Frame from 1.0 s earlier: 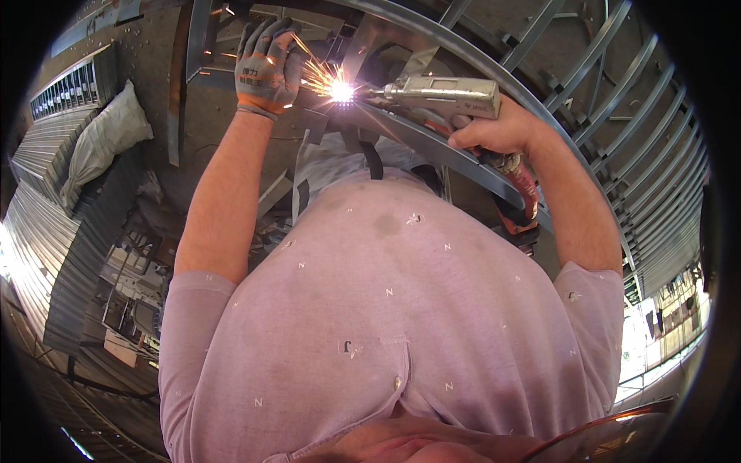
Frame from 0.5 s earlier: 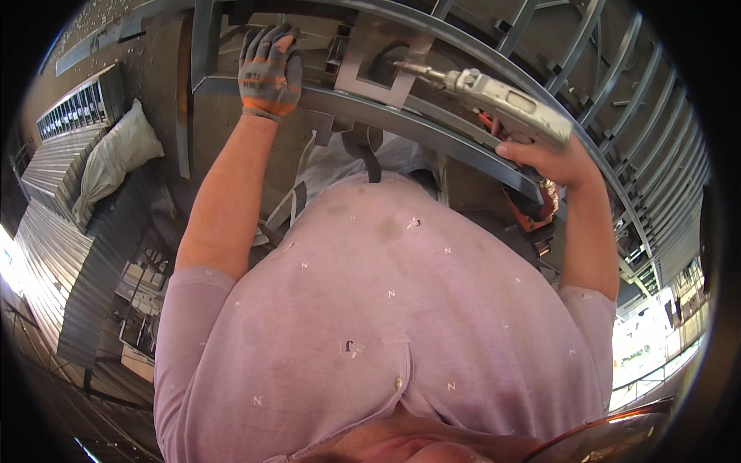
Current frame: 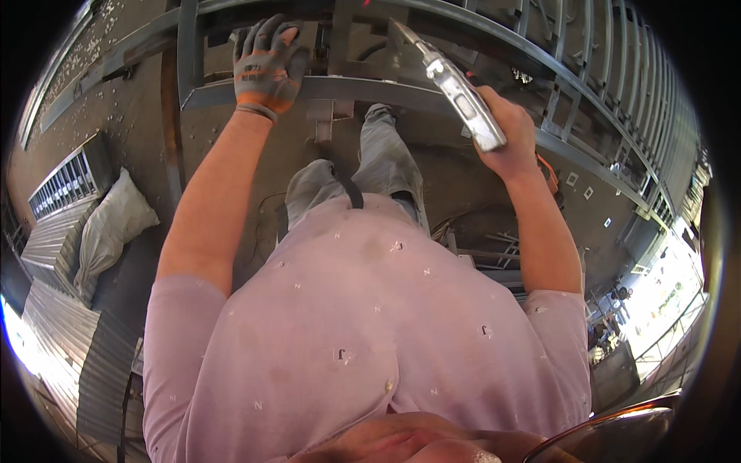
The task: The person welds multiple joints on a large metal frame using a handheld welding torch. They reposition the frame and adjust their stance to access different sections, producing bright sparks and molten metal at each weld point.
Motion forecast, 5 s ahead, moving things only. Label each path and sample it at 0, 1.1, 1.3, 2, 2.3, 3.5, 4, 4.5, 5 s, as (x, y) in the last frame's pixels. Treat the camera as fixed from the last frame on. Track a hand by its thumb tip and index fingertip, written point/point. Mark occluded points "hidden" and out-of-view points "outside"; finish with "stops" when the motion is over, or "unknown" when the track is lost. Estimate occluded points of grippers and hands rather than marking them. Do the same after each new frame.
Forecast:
silver handheld welding torch: (462, 98) (448, 67) (451, 66) (456, 67) (460, 68) (453, 82) (404, 52) stops
left hand: (303, 49)/(297, 28) (347, 52)/(343, 15) (347, 49)/(348, 7) (350, 49)/(346, 4) (346, 49)/(336, 4) (352, 51)/(337, 21) (362, 53)/(341, 19) (368, 54)/(343, 19) (368, 53)/(343, 19)
right hand: (472, 117)/(474, 96) (465, 91)/(468, 72) (470, 92)/(472, 74) (476, 93)/(476, 73) (479, 94)/(478, 74) (465, 106)/(467, 81) (424, 78)/(423, 52) (426, 77)/(426, 56) (428, 76)/(430, 55)

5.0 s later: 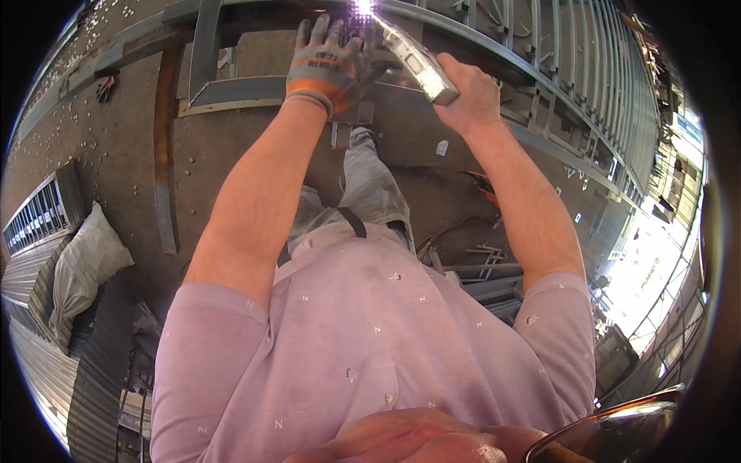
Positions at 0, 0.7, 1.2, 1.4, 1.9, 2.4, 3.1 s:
silver handheld welding torch: (418, 64) (427, 67) (432, 69) (433, 69) (456, 95) (477, 170) (503, 147)
left hand: (380, 66)/(354, 32) (382, 66)/(356, 31) (383, 68)/(355, 34) (381, 68)/(355, 34) (367, 71)/(350, 39) (340, 88)/(332, 58) (322, 90)/(320, 70)
right hand: (436, 87)/(437, 68) (445, 87)/(444, 72) (452, 90)/(448, 74) (452, 91)/(449, 74) (464, 113)/(466, 95) (469, 172)/(471, 163) (489, 156)/(496, 147)

